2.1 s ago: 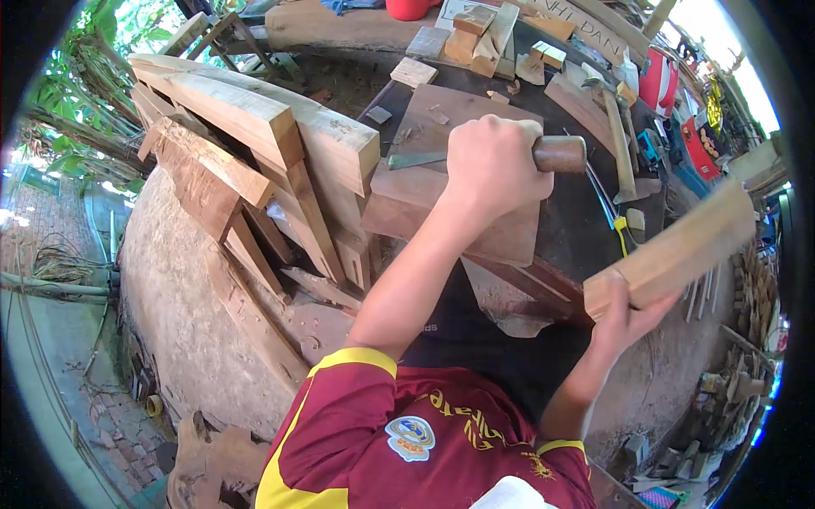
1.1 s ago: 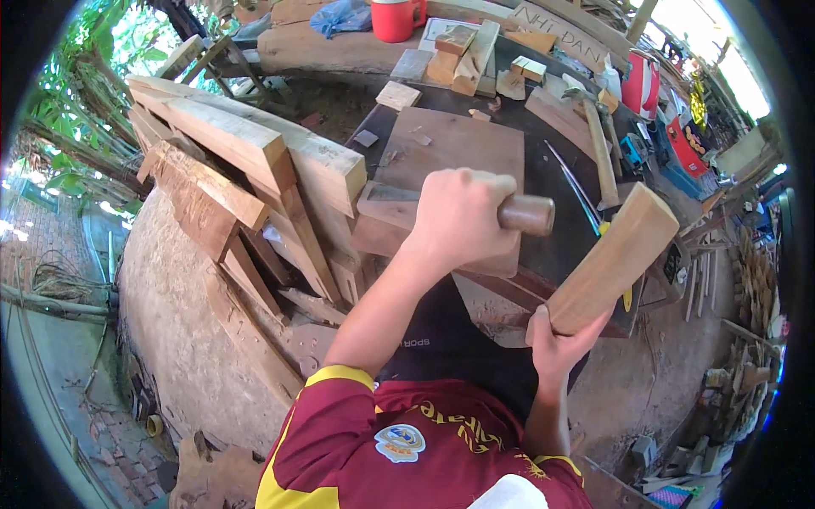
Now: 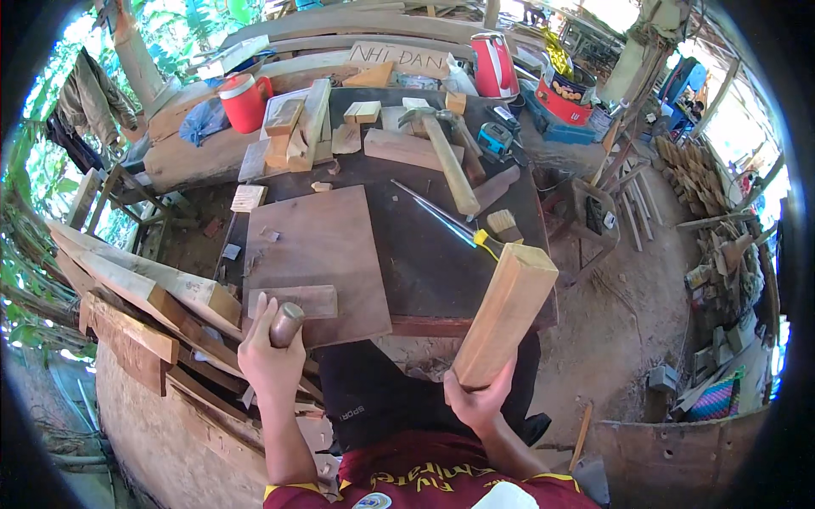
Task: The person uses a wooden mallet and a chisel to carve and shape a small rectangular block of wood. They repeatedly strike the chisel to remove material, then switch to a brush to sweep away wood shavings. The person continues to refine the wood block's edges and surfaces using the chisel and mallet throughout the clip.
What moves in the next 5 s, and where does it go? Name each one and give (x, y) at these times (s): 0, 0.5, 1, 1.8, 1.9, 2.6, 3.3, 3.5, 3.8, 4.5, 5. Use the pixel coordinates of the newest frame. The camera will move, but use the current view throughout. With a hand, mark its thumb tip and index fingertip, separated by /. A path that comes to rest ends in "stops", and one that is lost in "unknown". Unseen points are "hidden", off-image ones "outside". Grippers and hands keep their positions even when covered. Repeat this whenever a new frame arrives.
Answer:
long wooden mallet block: (506, 314) (489, 306) (477, 298) (508, 309) (510, 310) (570, 279) (472, 176) (581, 194) (453, 168) (537, 247) (439, 236)
wooden-handled chisel: (284, 326) (292, 340) (305, 351) (418, 290) (418, 285) (347, 223) (363, 213) (341, 204) (331, 209) (377, 220) (364, 218)
small rectangular wood block: (295, 302) (281, 294) stops
left hand: (291, 325)/(275, 302) (291, 336)/(286, 320) (302, 357)/(295, 335) (381, 306)/(367, 287) (383, 299)/(367, 282) (345, 242)/(327, 235) (353, 236)/(338, 228) (342, 233)/(326, 225) (334, 233)/(318, 228) (366, 242)/(351, 231) (360, 239)/(348, 226)
right hand: (453, 373)/(501, 336) (430, 376)/(490, 335) (434, 374)/(484, 326) (473, 371)/(519, 322) (475, 371)/(521, 322) (523, 338)/(576, 290) (482, 262)/(519, 201) (542, 228)/(601, 184) (470, 264)/(517, 199) (470, 293)/(516, 253) (446, 307)/(483, 249)

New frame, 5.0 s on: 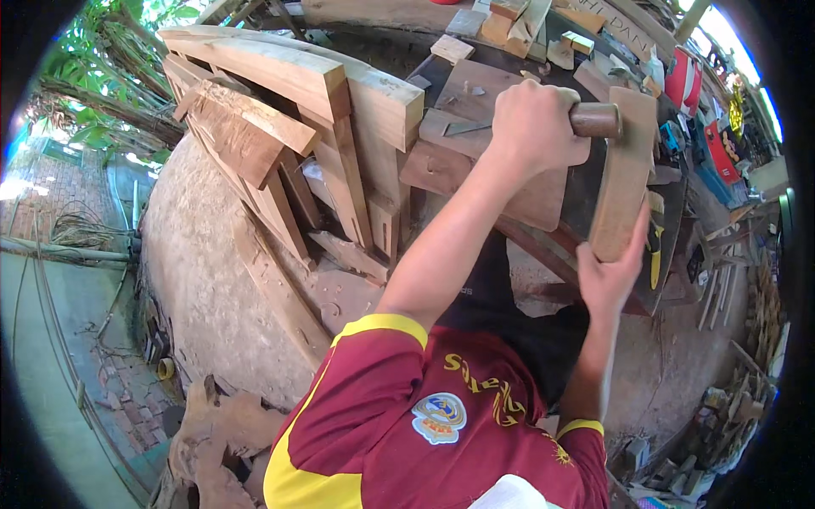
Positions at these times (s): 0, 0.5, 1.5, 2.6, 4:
long wooden mallet block: (625, 174) (671, 206) (609, 180) (709, 251) (685, 270)
wooden-handled chisel: (586, 120) (575, 129) (565, 142) (558, 127) (572, 144)
left hand: (575, 133)/(566, 118) (564, 138)/(562, 125) (555, 149)/(549, 138) (550, 135)/(540, 124) (553, 154)/(547, 137)
right hand: (599, 236)/(652, 207) (613, 251)/(666, 240) (587, 251)/(653, 244) (656, 248)/(691, 251) (634, 278)/(673, 272)

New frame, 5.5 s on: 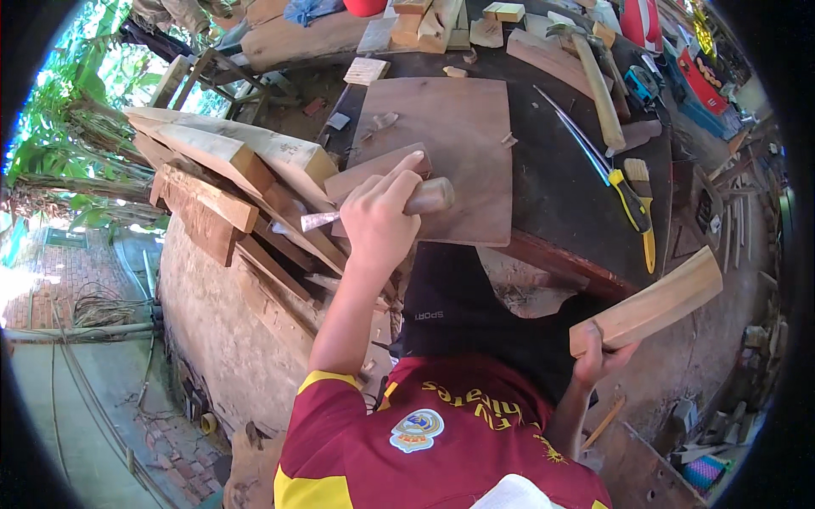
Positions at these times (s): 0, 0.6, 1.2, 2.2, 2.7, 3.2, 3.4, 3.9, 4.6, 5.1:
long wooden mallet block: (651, 309) (650, 304) (646, 300) (683, 286) hidden hidden (741, 151) (647, 150) (750, 258) (583, 222)
wooden-handled chisel: (423, 197) (414, 199) (398, 210) (546, 164) (529, 106) (535, 88) (530, 86) (558, 113) (530, 139) (495, 383)
left hand: (402, 200)/(412, 182) (405, 195)/(415, 177) (399, 210)/(414, 186) (533, 177)/(529, 150) (521, 131)/(504, 106) (519, 120)/(504, 100) (515, 114)/(502, 88) (542, 136)/(527, 119) (508, 163)/(506, 142) (484, 387)/(493, 368)
right hand: (595, 326)/(634, 312) (597, 322)/(635, 310) (595, 324)/(633, 307) (631, 317)/(668, 292) unknown

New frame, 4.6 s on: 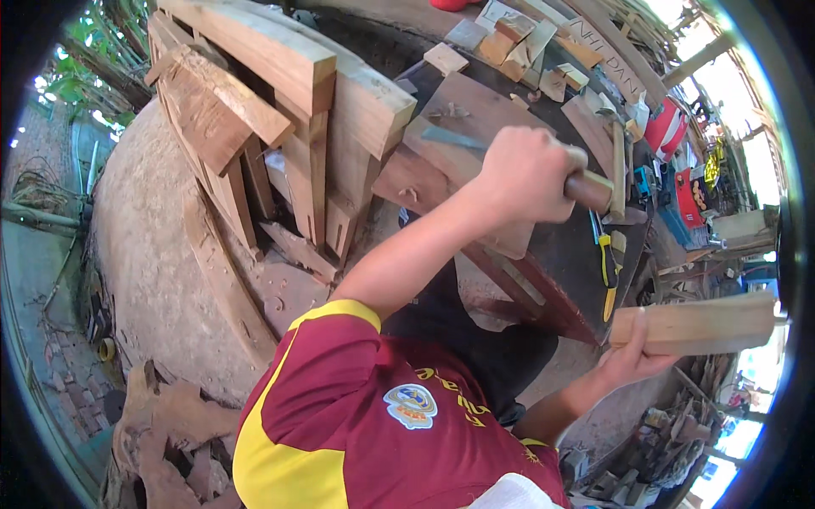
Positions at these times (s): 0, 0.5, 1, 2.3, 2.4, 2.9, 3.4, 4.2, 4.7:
long wooden mallet block: (694, 327) (575, 264) (583, 246) stops
wooden-handled chisel: (583, 188) (489, 371) (509, 356) (573, 331) (580, 309) (559, 215) (559, 205) stops
small rectangular wood block: (446, 151) (446, 151) (446, 151) (446, 151) (452, 160) (482, 217) (454, 294) (437, 306) (374, 261)
yellow-handled paintbrush: (615, 267) (615, 267) (615, 267) (615, 267) (615, 267) (615, 267) (610, 269) (600, 192) (519, 99)
left hand: (561, 197)/(567, 182) (465, 376)/(480, 360) (511, 365)/(505, 352) (444, 100)/(435, 89) (449, 139)/(451, 121) (448, 209)/(475, 186) (451, 311)/(462, 280) (428, 316)/(440, 290) (369, 274)/(367, 246)
right hand: (643, 311)/(678, 321) (559, 321)/(593, 286) (534, 324)/(568, 287) (546, 344)/(546, 336) (548, 333)/(546, 322) (537, 265)/(558, 242) (611, 298)/(623, 298) (617, 183)/(624, 177) (537, 61)/(550, 77)

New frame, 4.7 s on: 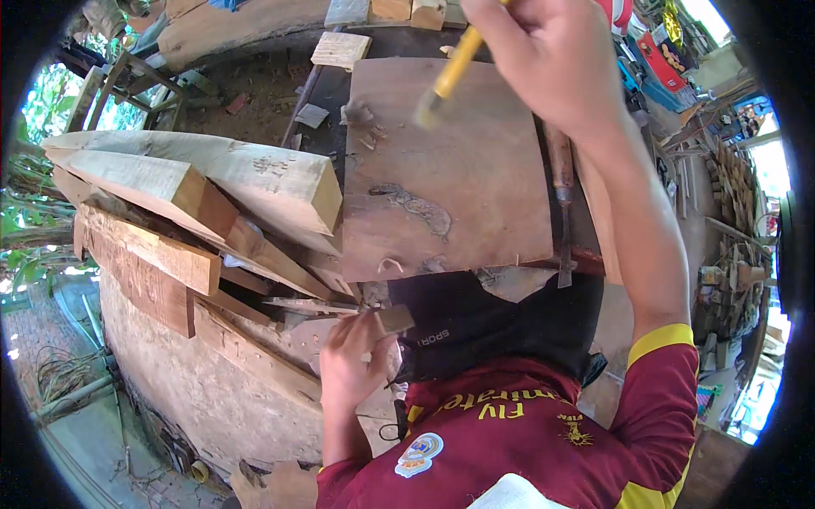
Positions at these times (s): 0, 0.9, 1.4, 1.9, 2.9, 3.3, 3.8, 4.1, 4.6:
small rectangular wood block: (388, 322) (387, 326) (376, 325) (357, 324) (362, 309) (352, 323) (357, 326) (359, 328) (367, 325)
yellow-handled paintbrush: (457, 64) (411, 207) (450, 126) (450, 99) (522, 124) (321, 93) (322, 102) (306, 119) (300, 137)
left hand: (391, 337)/(373, 311) (388, 341)/(371, 317) (381, 338)/(363, 316) (367, 335)/(347, 315) (364, 325)/(344, 302) (357, 337)/(335, 315) (361, 339)/(342, 318) (364, 341)/(343, 320) (370, 340)/(349, 318)
right hand: (462, 2)/(492, 17) (379, 139)/(428, 152) (429, 61)/(477, 73) (470, 87)/(502, 82) (475, 57)/(513, 83) (271, 5)/(329, 40) (233, 14)/(305, 50) (215, 61)/(274, 59) (216, 73)/(280, 79)

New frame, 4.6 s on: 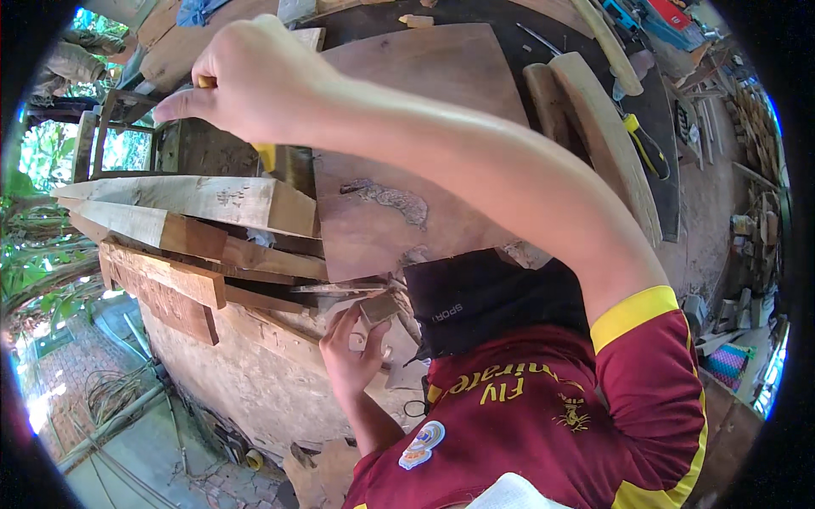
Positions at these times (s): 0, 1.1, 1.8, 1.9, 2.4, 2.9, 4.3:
small rectangular wood block: (377, 310) (434, 275) (478, 240) (464, 247) (486, 233) (464, 221) (424, 221)
yellow-handled paintbrush: (265, 153) (639, 233) (617, 242) (640, 268) (621, 271) (629, 292) (513, 290)
left hand: (382, 325)/(360, 305) (458, 276)/(386, 254) (493, 275)/(416, 227) (481, 271)/(414, 226) (464, 266)/(432, 208) (463, 269)/(414, 244) (395, 255)/(342, 244)
right hand: (161, 129)/(227, 106) (655, 209)/(640, 199) (612, 242)/(618, 234) (634, 262)/(642, 252) (620, 255)/(623, 250) (626, 285)/(637, 272) (504, 312)/(518, 294)

